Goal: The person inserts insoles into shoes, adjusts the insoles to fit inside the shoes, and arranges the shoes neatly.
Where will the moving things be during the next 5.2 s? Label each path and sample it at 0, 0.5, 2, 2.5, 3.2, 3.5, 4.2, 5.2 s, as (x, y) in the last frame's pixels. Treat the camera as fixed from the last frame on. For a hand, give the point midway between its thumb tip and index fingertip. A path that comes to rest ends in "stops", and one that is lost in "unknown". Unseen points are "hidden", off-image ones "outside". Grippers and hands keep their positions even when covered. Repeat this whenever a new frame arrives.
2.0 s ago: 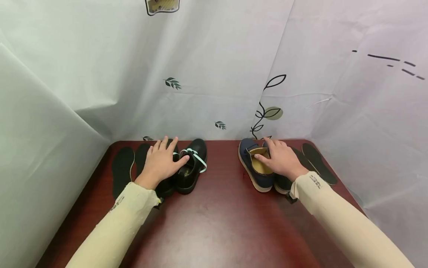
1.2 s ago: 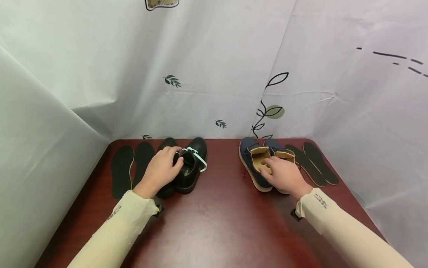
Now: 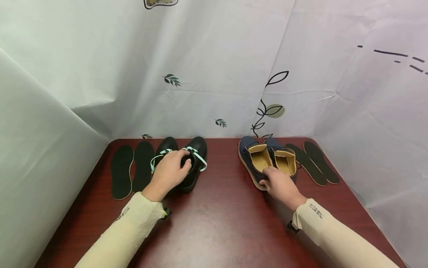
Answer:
navy shoe with tan lining: (256, 162) (255, 155) (229, 173) (225, 186) stops
left hand: (185, 157) (197, 158) (215, 171) (213, 185) stops
right hand: (261, 183) (259, 179) (228, 206) (223, 220) (219, 220) (218, 219) (226, 212) (235, 200)

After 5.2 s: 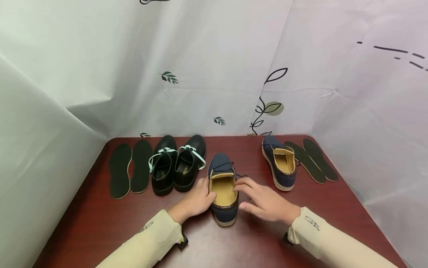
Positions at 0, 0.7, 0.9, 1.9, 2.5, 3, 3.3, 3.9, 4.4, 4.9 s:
right hand: (233, 199) (301, 145) (318, 150) (321, 171) (321, 169) (321, 174) (321, 174) (321, 173) (323, 175) (324, 172)

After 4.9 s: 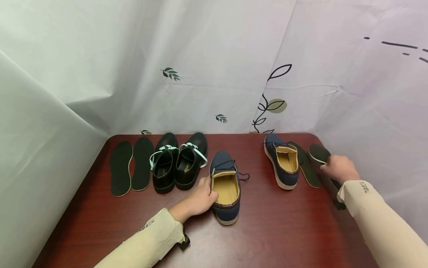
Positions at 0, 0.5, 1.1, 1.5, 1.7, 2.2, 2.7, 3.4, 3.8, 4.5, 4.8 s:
dark insole: (325, 165) (329, 157) (299, 166) (275, 190) (266, 201) (252, 209) (239, 204) (234, 201) (233, 198) (227, 195) (227, 192)
right hand: (327, 171) (330, 161) (297, 168) (272, 193) (262, 204) (245, 209) (236, 202) (228, 209) (232, 207) (223, 204) (228, 212)

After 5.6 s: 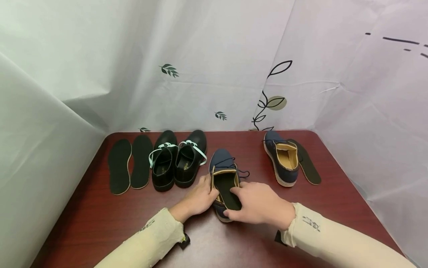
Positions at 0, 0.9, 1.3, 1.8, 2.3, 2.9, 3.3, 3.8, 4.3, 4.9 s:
navy shoe with tan lining: (224, 184) (225, 183) (224, 183) (224, 184) (225, 184) (224, 184) (224, 184) (225, 180) (236, 165) (251, 155)
dark insole: (227, 191) (224, 187) (224, 187) (224, 187) (223, 187) (224, 186) (224, 186) (226, 183) (236, 169) (252, 159)
left hand: (213, 181) (212, 183) (212, 183) (212, 182) (211, 182) (212, 181) (212, 180) (214, 178) (217, 164) (236, 160)
right hand: (228, 207) (223, 204) (221, 209) (221, 213) (223, 212) (223, 214) (223, 216) (226, 213) (237, 196) (255, 179)

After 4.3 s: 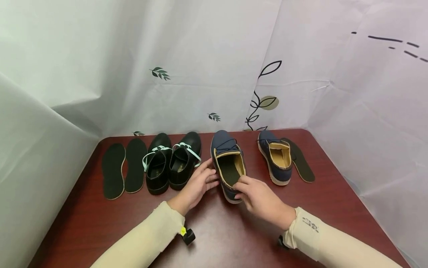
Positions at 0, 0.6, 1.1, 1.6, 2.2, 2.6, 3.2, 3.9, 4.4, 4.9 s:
navy shoe with tan lining: (229, 165) (243, 156) (251, 157) stops
navy shoe with tan lining: (275, 156) (275, 156) (275, 156) (275, 156) (275, 156) (275, 154) (278, 154) (279, 150) (277, 139) (251, 148)
dark insole: (229, 169) (245, 159) (253, 159) stops
left hand: (210, 166) (230, 160) (242, 167) (240, 179) (224, 196) (217, 203) (215, 202) (213, 199) (217, 188) (222, 177)
right hand: (230, 196) (248, 179) (255, 177) (258, 173) (265, 168) (276, 173) (279, 178) (282, 175) (281, 172) (257, 185)

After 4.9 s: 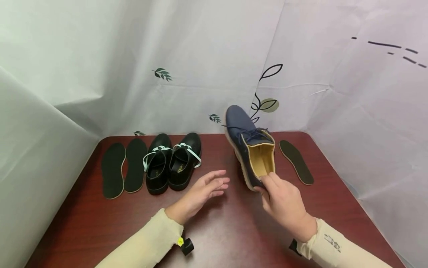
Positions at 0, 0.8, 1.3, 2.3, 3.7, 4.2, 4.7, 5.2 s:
navy shoe with tan lining: (251, 149) (219, 180) (215, 191) stops
left hand: (222, 178) (213, 192) (209, 200) (206, 179) (207, 176) stops
right hand: (257, 186) (219, 219) (217, 227) (212, 227) (214, 226) (216, 218) (264, 166) (287, 159)

